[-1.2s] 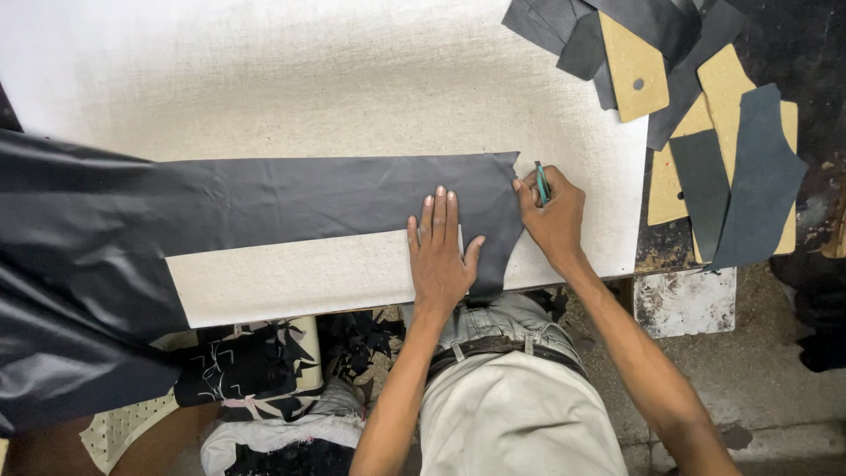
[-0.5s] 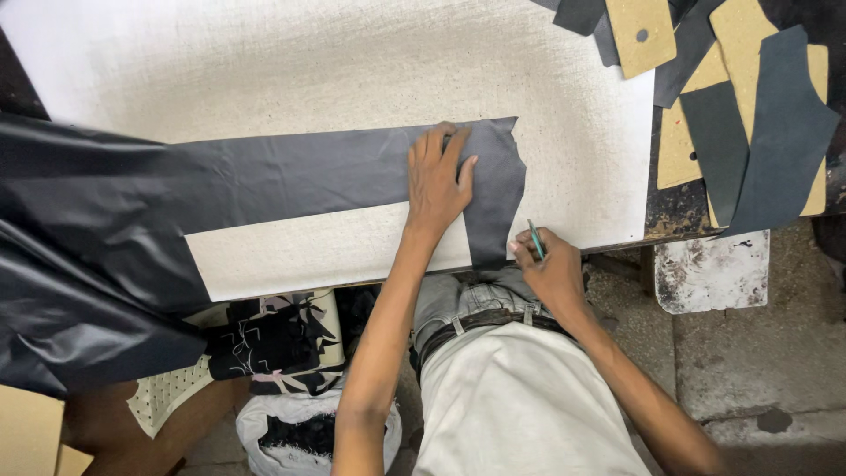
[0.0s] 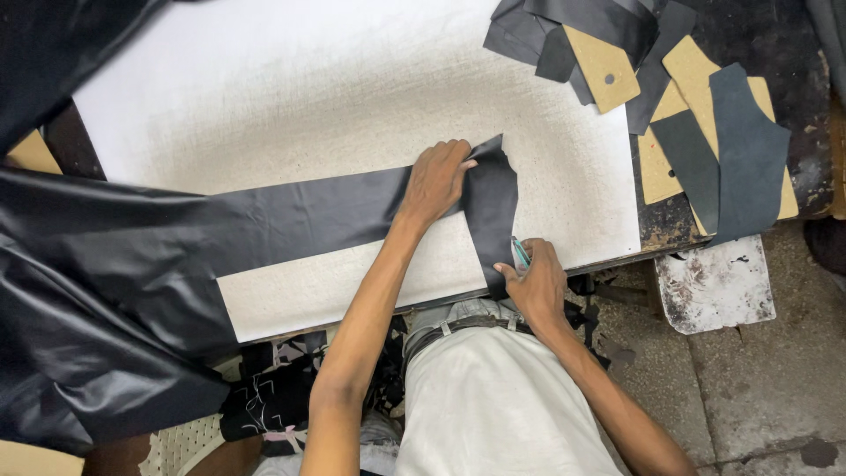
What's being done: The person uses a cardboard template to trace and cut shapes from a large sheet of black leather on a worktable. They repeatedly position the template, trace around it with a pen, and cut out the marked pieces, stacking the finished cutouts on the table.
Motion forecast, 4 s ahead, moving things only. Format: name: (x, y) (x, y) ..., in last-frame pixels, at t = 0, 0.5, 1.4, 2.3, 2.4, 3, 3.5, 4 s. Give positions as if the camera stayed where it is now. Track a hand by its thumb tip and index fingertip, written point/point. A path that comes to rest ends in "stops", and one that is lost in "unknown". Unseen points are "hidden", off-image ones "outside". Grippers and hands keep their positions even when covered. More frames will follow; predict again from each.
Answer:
rectangular cardboard template with hole: (603, 69) (603, 69) (595, 39) (442, 174) (443, 166) (442, 155) (443, 155) (445, 162)
teal-handled cutting knife: (520, 254) (522, 233) (654, 90) (501, 231) (503, 225) (504, 212) (532, 164) hidden
left hand: (473, 159)/(464, 155) (444, 125)/(441, 113) (442, 161)/(439, 137) (419, 177)/(421, 140) (427, 177)/(424, 136) (426, 159)/(422, 123) (468, 205)/(442, 140) (484, 221)/(450, 139)
right hand: (496, 266)/(518, 255) (512, 238)/(516, 244) (606, 103)/(624, 94) (485, 239)/(486, 205) (492, 230)/(488, 201) (488, 217)/(486, 191) (530, 176)/(520, 157) (446, 123)/(416, 107)

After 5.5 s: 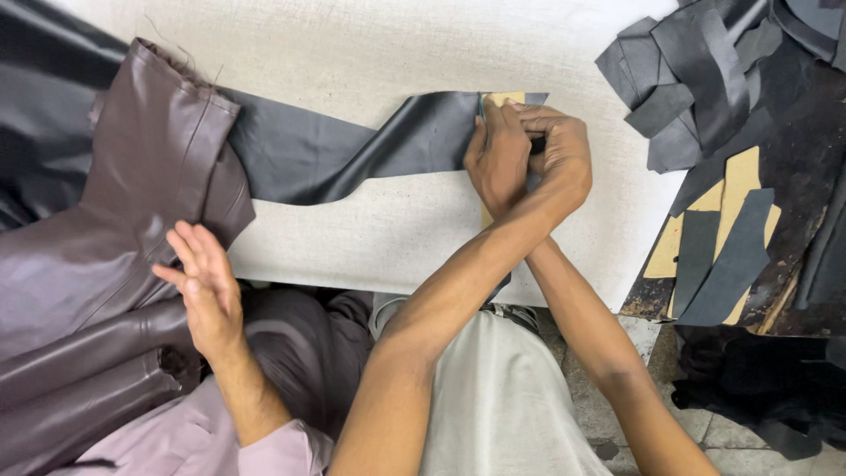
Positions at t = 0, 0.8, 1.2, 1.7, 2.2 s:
rectangular cardboard template with hole: (504, 103) (502, 158) stops
teal-handled cutting knife: hidden (509, 266) (523, 235) (583, 244) (534, 304)
left hand: (173, 279)/(191, 234) (391, 196)/(393, 141) (501, 200)/(517, 118) stops
right hand: (488, 124)/(490, 106) (508, 266)/(503, 247) (513, 244)/(484, 219) (566, 246)/(546, 224) (547, 303)/(543, 290)

